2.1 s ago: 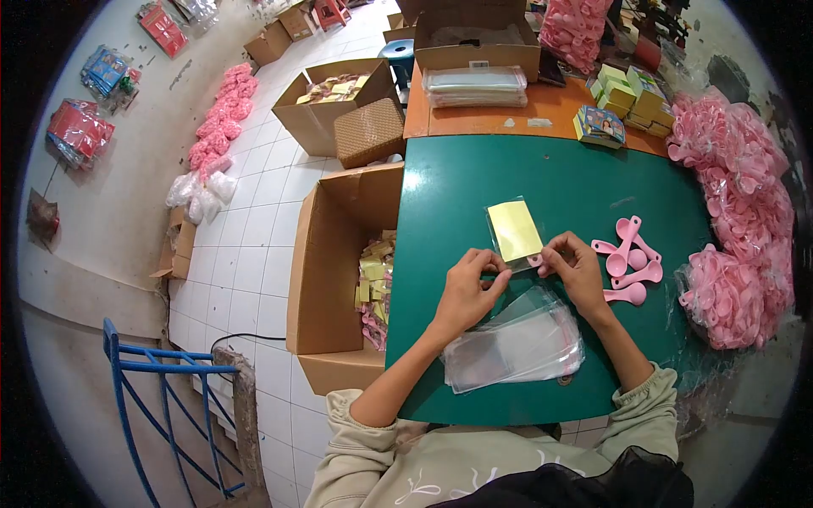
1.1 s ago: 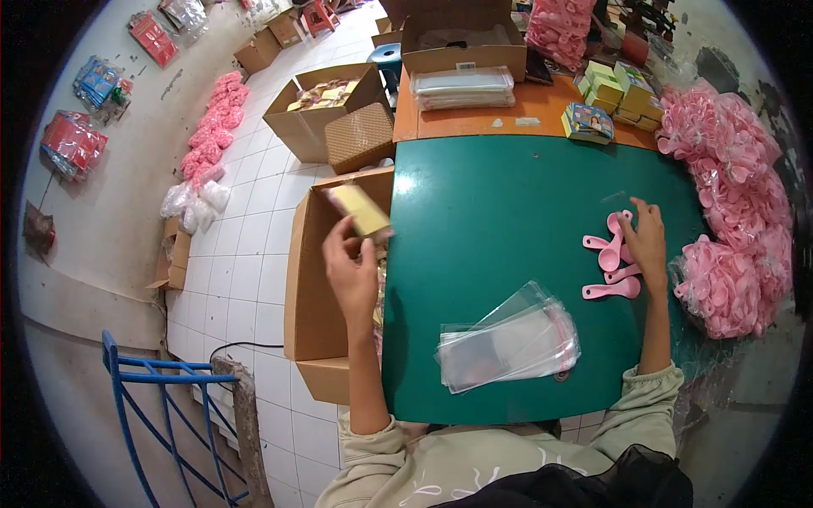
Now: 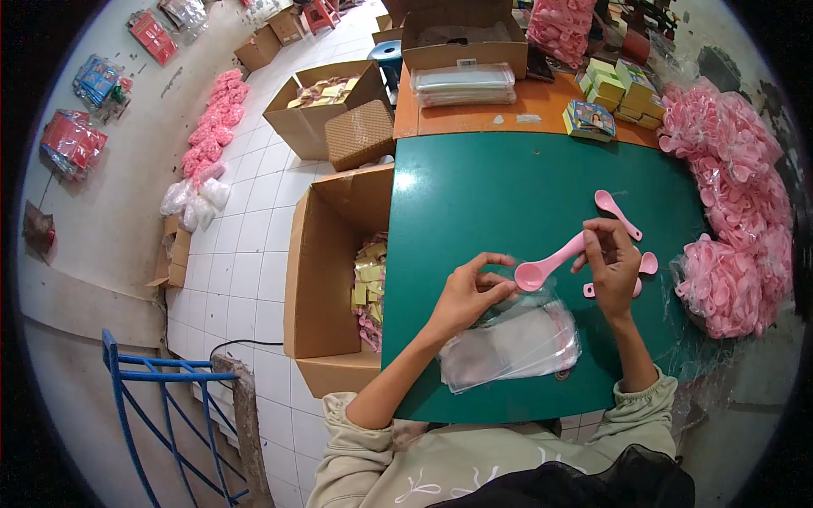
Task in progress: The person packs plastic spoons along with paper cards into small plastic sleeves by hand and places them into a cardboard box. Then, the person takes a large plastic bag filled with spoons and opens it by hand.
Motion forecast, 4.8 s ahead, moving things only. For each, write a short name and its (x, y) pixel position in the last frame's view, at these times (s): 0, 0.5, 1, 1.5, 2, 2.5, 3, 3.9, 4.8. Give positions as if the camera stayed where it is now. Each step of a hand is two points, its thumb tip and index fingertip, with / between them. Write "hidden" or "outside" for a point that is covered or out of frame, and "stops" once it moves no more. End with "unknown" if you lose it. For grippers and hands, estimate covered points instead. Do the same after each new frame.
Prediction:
pink plastic spoon: (554, 260) (532, 291) (480, 298) (479, 297) (473, 304) (477, 309) (500, 323) (514, 272) hidden
clear plastic sleeve: (507, 309) (512, 308) (493, 274) (496, 263) (494, 274) (500, 294) (512, 311) (494, 251) (506, 235)
printed card with yellow back: hidden hidden hidden (587, 117) (594, 119) (550, 269) (532, 297) (493, 238) (506, 220)
left hand: (513, 282)/(510, 265) (520, 286)/(523, 263) (484, 249)/(502, 259) (476, 247)/(499, 256) (482, 259)/(500, 267) (504, 269)/(509, 273) (524, 284)/(521, 241) (485, 251)/(477, 232) (483, 269)/(485, 237)
right hand: (587, 234)/(585, 226) (558, 252)/(559, 246) (553, 267)/(517, 256) (612, 123)/(619, 121) (619, 119)/(622, 111) (588, 254)/(582, 245) (548, 287)/(558, 282) (528, 275)/(515, 260) (498, 298)/(502, 285)

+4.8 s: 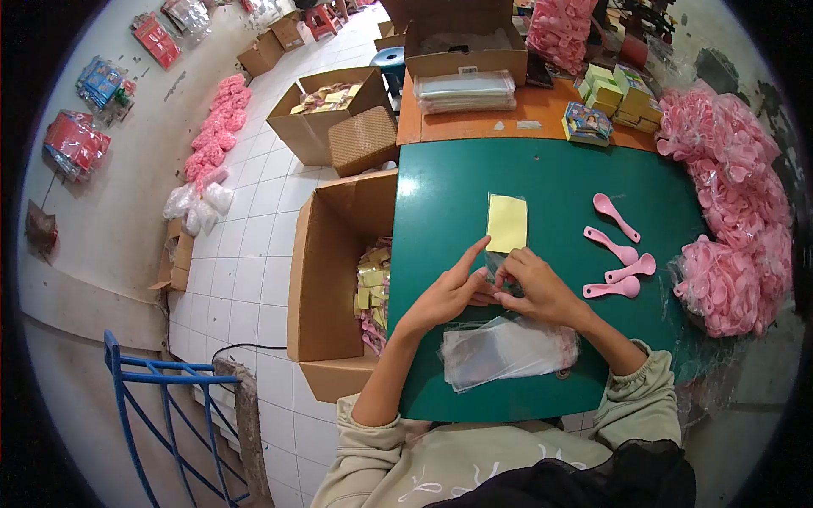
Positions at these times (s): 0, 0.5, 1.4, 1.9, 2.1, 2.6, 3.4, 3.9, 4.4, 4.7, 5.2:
pink plastic spoon: hidden hidden hidden (521, 265) (519, 266) (503, 268) hidden hidden hidden hidden hidden
pink plastic spoon: (612, 245) (612, 245) (612, 245) (612, 245) (612, 245) (612, 245) (569, 259) (563, 272) (571, 243) (557, 260) (560, 259)
clear plastic sleeve: hidden hidden hidden hidden hidden (506, 329) (519, 327) (518, 329) (513, 315) stops
printed card with yellow back: (507, 224) (503, 237) (505, 231) (507, 235) (505, 234) (493, 233) hidden hidden hidden hidden hidden
left hand: (485, 270)/(487, 240) (489, 272)/(489, 236) (491, 281)/(506, 253) (501, 272)/(493, 269) (498, 266)/(489, 263) (481, 266)/(477, 238) (524, 307)/(522, 284) (521, 301)/(522, 267) (513, 283)/(512, 279) (518, 284)/(515, 274) (516, 280)/(515, 265)
right hand: (500, 299)/(504, 287) (512, 319)/(517, 307) (523, 274)/(529, 260) (530, 262)/(535, 261) (529, 259)/(539, 257) (546, 249)/(544, 236) (591, 238)/(592, 219) (579, 249)/(577, 232) (600, 233)/(604, 219) (589, 242)/(592, 227) (590, 243)/(593, 228)

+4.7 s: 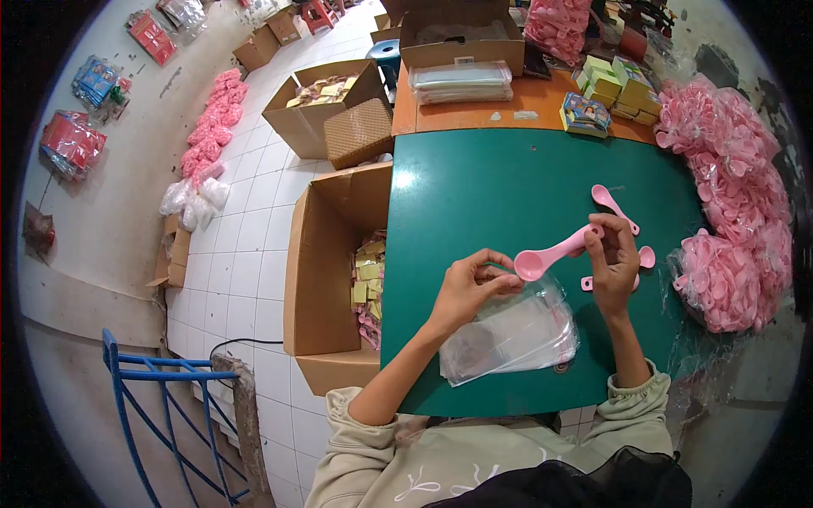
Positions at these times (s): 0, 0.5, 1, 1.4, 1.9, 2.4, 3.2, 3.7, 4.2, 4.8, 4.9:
pink plastic spoon: (555, 251) (558, 251) (541, 270) (485, 296) (466, 286) (470, 282) (498, 299) (511, 263) hidden hidden hidden
clear plastic sleeve: (506, 311) (507, 306) (512, 300) (492, 278) (470, 257) (489, 261) (516, 283) (520, 248) (503, 228) stops
printed card with yellow back: hidden hidden hidden (587, 102) (590, 115) (547, 213) (537, 271) (512, 243) (501, 211) stops
left hand: (514, 276)/(511, 266) (512, 272)/(512, 257) (517, 269)/(524, 261) (490, 240)/(507, 246) (462, 233)/(484, 243) (483, 233)/(502, 241) (509, 266)/(504, 220) (481, 256)/(470, 206) (485, 248)/(469, 229) (482, 258)/(479, 237) (481, 255)/(478, 233)
right hand: (588, 233)/(591, 218) (589, 234)/(592, 219) (566, 245)/(576, 223) (544, 265)/(513, 240) (602, 116)/(612, 118) (576, 215)/(564, 189) (545, 264)/(550, 252) (544, 243)/(550, 244) (529, 273)/(523, 253) (502, 291)/(504, 278) (499, 287)/(501, 277)

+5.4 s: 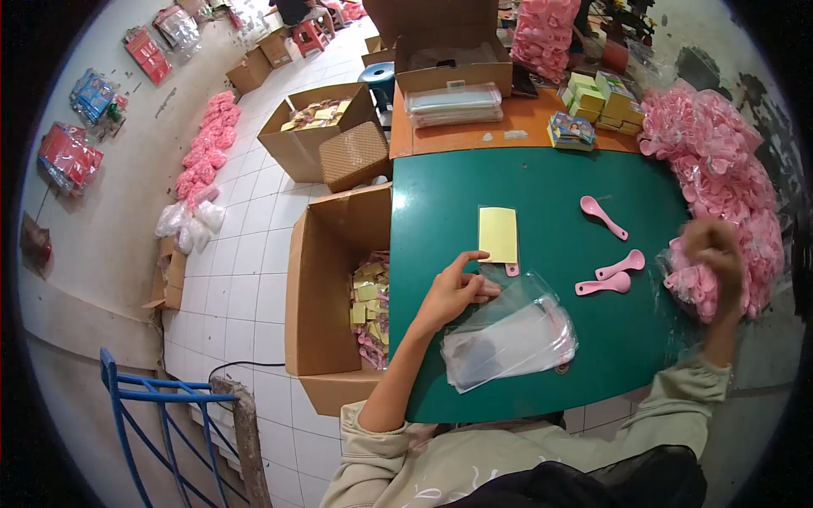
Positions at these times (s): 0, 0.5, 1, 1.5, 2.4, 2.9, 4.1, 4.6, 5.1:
pink plastic spoon: (602, 216) (602, 216) (602, 216) (602, 216) (582, 226) (559, 260) (533, 290) (495, 282) (489, 280)
clear plastic sleeve: hidden hidden hidden (502, 337) (512, 324) (509, 320) (516, 312) (514, 255) (506, 253)
left hand: (481, 278)/(486, 257) (490, 277)/(503, 274) (500, 286)/(496, 281) (494, 274)/(483, 263) (517, 304)/(515, 274) (516, 289)/(512, 268) (523, 281)/(526, 266) (496, 231)/(510, 240) (490, 226)/(505, 234)
right hand: (698, 259)/(698, 249) (555, 301)/(561, 260) (526, 277)/(531, 272) (526, 266)/(529, 259) (606, 223)/(603, 210) (586, 238)/(590, 227) (556, 266)/(565, 254) (563, 159)/(549, 165) (597, 121)/(606, 119)

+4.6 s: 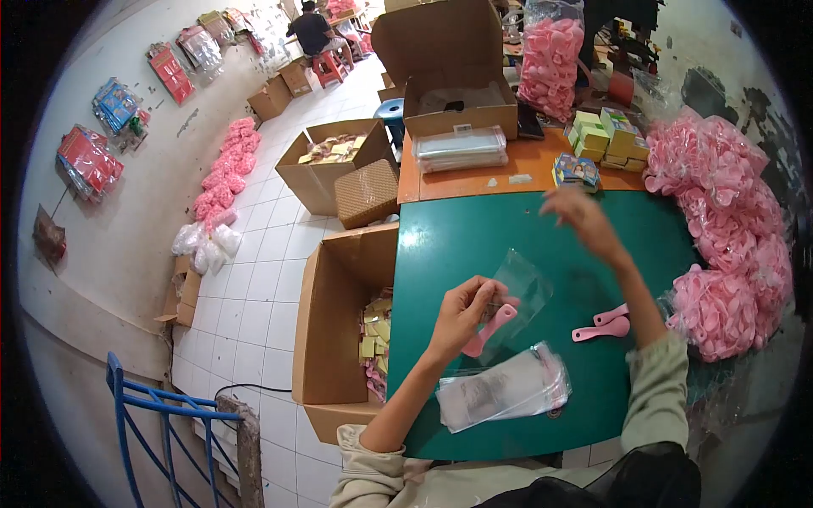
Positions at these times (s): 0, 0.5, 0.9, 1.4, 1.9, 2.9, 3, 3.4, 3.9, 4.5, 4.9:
pink plastic spoon: (489, 330) (481, 330) (477, 314) (477, 300) (481, 297) (504, 310) (510, 313) (520, 278) (529, 284) hidden hidden
clear plastic sleeve: (507, 306) (498, 305) (499, 301) (496, 284) (495, 281) (514, 298) (519, 298) (531, 269) (538, 274) (496, 285) (497, 283)
printed card with yellow back: (575, 169) (577, 168) (560, 231) (558, 262) (552, 247) (529, 292) (526, 294) (532, 264) (528, 268) (495, 270) (495, 272)
left hand: (489, 282)/(504, 291) (484, 278)/(499, 285) (500, 265)/(507, 269) (496, 252)/(503, 258) (496, 251)/(502, 259) (524, 272)/(523, 261) (532, 276)/(523, 255) (491, 277)/(487, 227) (497, 278)/(490, 224) (484, 325)/(475, 293) (486, 331)/(485, 290)
right hand: (559, 209)/(547, 214) (601, 160)/(611, 158) (588, 217)/(586, 210) (589, 243)/(587, 236) (588, 238)/(586, 230) (552, 287)/(556, 273) (540, 294)/(551, 280) (565, 259)/(577, 259) (562, 275)/(577, 274) (508, 332)/(507, 316) (496, 334)/(502, 323)

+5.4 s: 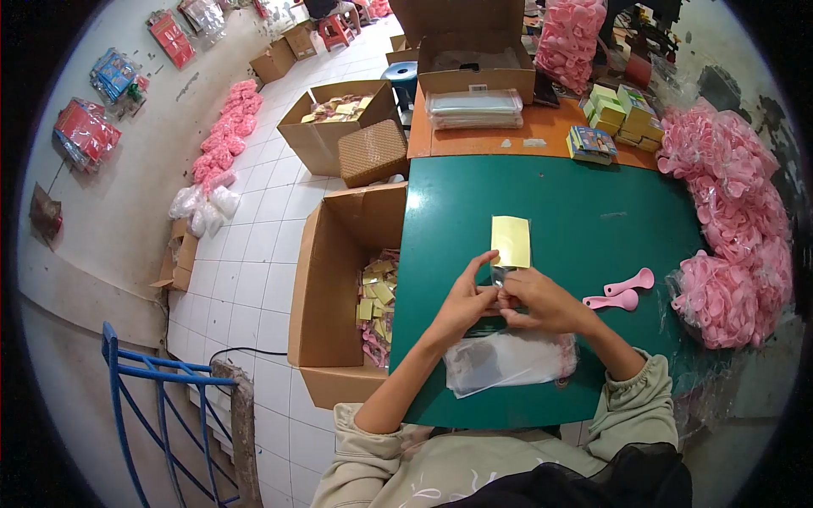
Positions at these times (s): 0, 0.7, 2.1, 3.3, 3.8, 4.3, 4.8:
pink plastic spoon: hidden (524, 279) (528, 276) (526, 276) (525, 278) (422, 288) hidden
pink plastic spoon: (630, 283) (630, 283) (630, 283) (630, 283) (630, 283) (616, 274) (602, 266)
clear plastic sleeve: (511, 253) (512, 264) (512, 255) (504, 256) (506, 256) (424, 258) hidden
printed card with yellow back: (511, 241) (508, 248) (510, 247) (500, 251) (502, 250) (426, 252) hidden
left hand: (499, 287)/(496, 255) (505, 296)/(515, 293) (509, 290)/(503, 285) (502, 294)/(495, 294) (503, 294)/(496, 274) (402, 282)/(395, 253) (536, 326)/(535, 300)
right hand: (505, 312)/(510, 303) (637, 286)/(646, 242) (535, 290)/(541, 286) (529, 270)/(537, 270) (530, 272)/(526, 252) (609, 279)/(603, 264) (605, 266)/(600, 252)

